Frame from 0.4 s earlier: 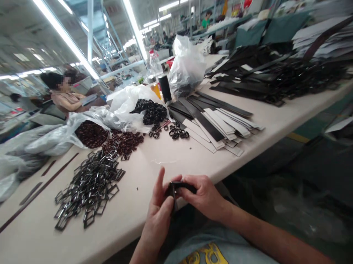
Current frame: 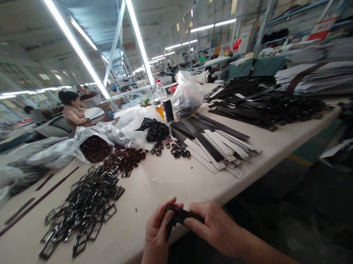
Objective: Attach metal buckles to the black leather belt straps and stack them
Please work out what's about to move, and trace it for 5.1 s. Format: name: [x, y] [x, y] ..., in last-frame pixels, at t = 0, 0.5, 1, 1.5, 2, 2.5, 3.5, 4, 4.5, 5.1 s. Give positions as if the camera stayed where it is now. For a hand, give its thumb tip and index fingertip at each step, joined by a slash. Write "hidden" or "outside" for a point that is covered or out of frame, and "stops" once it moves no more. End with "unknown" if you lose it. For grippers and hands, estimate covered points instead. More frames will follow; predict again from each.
black leather belt strap: [185, 216] [235, 186] [206, 159] [208, 153] [204, 146] [201, 148] [193, 156] [193, 155] [195, 156] [188, 160]
rectangular metal buckle: [175, 214] [187, 203] [198, 192] [208, 182] [209, 177] [207, 179] hidden hidden hidden hidden
black keeper loop: hidden hidden [205, 164] [208, 157] [204, 149] [201, 151] [193, 159] [193, 157] [195, 158] [188, 160]
black keeper loop: hidden hidden hidden hidden hidden [176, 151] [188, 178] [191, 179] [184, 180] [190, 180]
left hand: [172, 211]/[173, 201] [200, 232]/[210, 235] [205, 188]/[204, 186] [216, 186]/[213, 186] [175, 157]/[177, 156] [175, 154]/[175, 157] [190, 186]/[186, 180] [194, 186]/[189, 179] [185, 176]/[186, 172] [190, 184]/[187, 176]
right hand: [185, 220]/[192, 228] [215, 213]/[223, 213] [202, 196]/[199, 192] [210, 174]/[199, 180] [208, 164]/[203, 171] [204, 168]/[201, 176] [194, 182]/[193, 189] [196, 184]/[199, 190] [198, 185]/[197, 192] [192, 187]/[195, 194]

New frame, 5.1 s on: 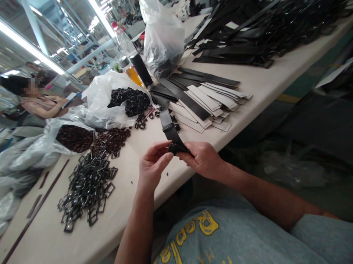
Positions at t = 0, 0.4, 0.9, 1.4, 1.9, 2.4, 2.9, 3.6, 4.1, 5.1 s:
black leather belt strap: [168, 126] [168, 127] [173, 126] [173, 126] [163, 138] [150, 146] [156, 148] [159, 143] [156, 139] [224, 34]
rectangular metal buckle: hidden hidden [188, 156] [186, 162] [189, 165] [188, 167] [187, 169] [188, 169] [184, 167] [248, 59]
black keeper loop: [168, 127] [169, 130] [173, 127] [173, 127] [167, 141] hidden hidden hidden hidden hidden
black keeper loop: [172, 147] [178, 149] [184, 152] hidden hidden hidden hidden [175, 154] [174, 150] hidden
left hand: [171, 152]/[169, 144] [179, 154]/[175, 146] [180, 157]/[184, 148] [182, 155]/[183, 160] [159, 132]/[170, 132] [174, 148]/[179, 144] [175, 157]/[184, 152] [172, 161]/[181, 144] [169, 153]/[173, 141] unknown
right hand: [176, 153]/[181, 158] [174, 155]/[179, 160] [180, 162]/[181, 161] [182, 153]/[180, 158] [181, 157]/[187, 166] [177, 154]/[181, 160] [177, 161]/[178, 164] [176, 158]/[178, 162] [175, 157]/[177, 161] [242, 47]/[239, 59]

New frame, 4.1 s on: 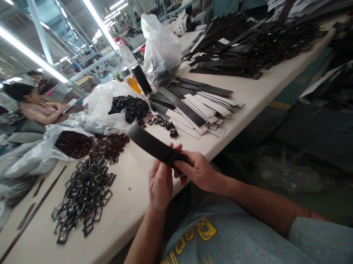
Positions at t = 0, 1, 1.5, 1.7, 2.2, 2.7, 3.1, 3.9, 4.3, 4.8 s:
black leather belt strap: [153, 146] [214, 54] hidden hidden hidden [213, 64] stops
rectangular metal buckle: [180, 173] [236, 74] hidden hidden hidden [233, 80] stops
black leather belt strap: [206, 86] [206, 86] [201, 88] [199, 83] [158, 113] [171, 168] [190, 166] [170, 177] [170, 181] [179, 182]
right hand: [171, 163]/[173, 167] [230, 64]/[228, 73] [213, 92]/[218, 93] [214, 90]/[218, 88] [176, 128]/[181, 128] [188, 165]/[194, 168] [221, 156]/[223, 158] [166, 184]/[162, 176] [166, 181]/[168, 182] [168, 182]/[169, 184]

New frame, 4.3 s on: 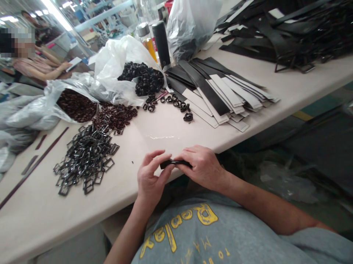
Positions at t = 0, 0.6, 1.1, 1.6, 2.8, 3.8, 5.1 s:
black leather belt strap: [176, 163] [189, 167] [219, 134] [224, 135] [209, 144] [179, 140] [189, 151]
black keeper loop: hidden hidden [188, 116] [189, 117] [185, 123] [168, 136] [189, 149]
left hand: [171, 164]/[170, 154] [176, 171]/[179, 172] [191, 164]/[188, 167] [188, 116]/[190, 115] [181, 123]/[185, 121] [172, 136]/[168, 133] [172, 143]/[174, 146]
right hand: [176, 163]/[178, 163] [180, 164]/[180, 166] [211, 132]/[210, 131] [216, 131]/[216, 131] [193, 120]/[192, 122] [184, 140]/[183, 145] [191, 152]/[186, 149]

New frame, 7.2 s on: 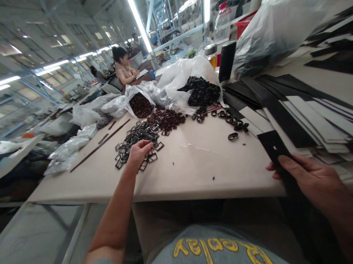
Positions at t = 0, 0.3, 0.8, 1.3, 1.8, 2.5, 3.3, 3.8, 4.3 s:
black leather belt strap: [290, 180] [246, 183] [216, 180] [222, 173] [227, 186] [223, 194] [223, 194] [224, 189] [213, 182]
rectangular metal buckle: [151, 153] [179, 162] [208, 189] [206, 177] [197, 167] [207, 167] [218, 182] [220, 186] [218, 182]
left hand: [154, 144]/[152, 146] [177, 161]/[174, 160] [205, 185]/[205, 187] [205, 177]/[206, 179] [199, 165]/[199, 166] [205, 172]/[202, 167] [211, 190]/[212, 181] [215, 186]/[210, 182] [213, 181]/[206, 174]
right hand: [272, 155]/[271, 164] [235, 174]/[230, 177] [209, 181]/[207, 184] [219, 174]/[215, 172] [224, 183]/[217, 187] [219, 184]/[212, 185] [220, 188]/[211, 187] [219, 191]/[218, 194] [221, 197]/[218, 200]

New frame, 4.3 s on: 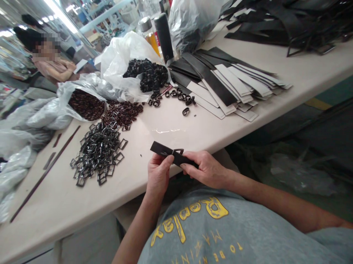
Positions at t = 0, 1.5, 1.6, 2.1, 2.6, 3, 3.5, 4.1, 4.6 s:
black leather belt strap: [174, 156] [187, 165] [187, 167] [196, 169] [277, 96] [215, 109] [216, 96] [209, 92] [205, 94]
black keeper loop: hidden hidden hidden hidden hidden [215, 113] [216, 100] [209, 91] [205, 95]
rectangular metal buckle: [178, 154] [185, 156] [185, 157] [186, 171] [213, 166] [214, 152] [215, 135] hidden hidden
left hand: [172, 156]/[167, 152] [178, 170]/[181, 151] [182, 178]/[185, 151] [180, 167]/[179, 169] [208, 166]/[212, 169] [216, 140]/[213, 142] [225, 138]/[222, 140] [188, 117]/[185, 117] [187, 113]/[185, 111]
right hand: [182, 166]/[181, 169] [182, 166]/[182, 170] [184, 169]/[184, 174] [195, 175]/[205, 181] [216, 148]/[230, 155] [214, 149]/[207, 145] [222, 126]/[208, 130] [213, 114]/[209, 119] [210, 118]/[206, 123]

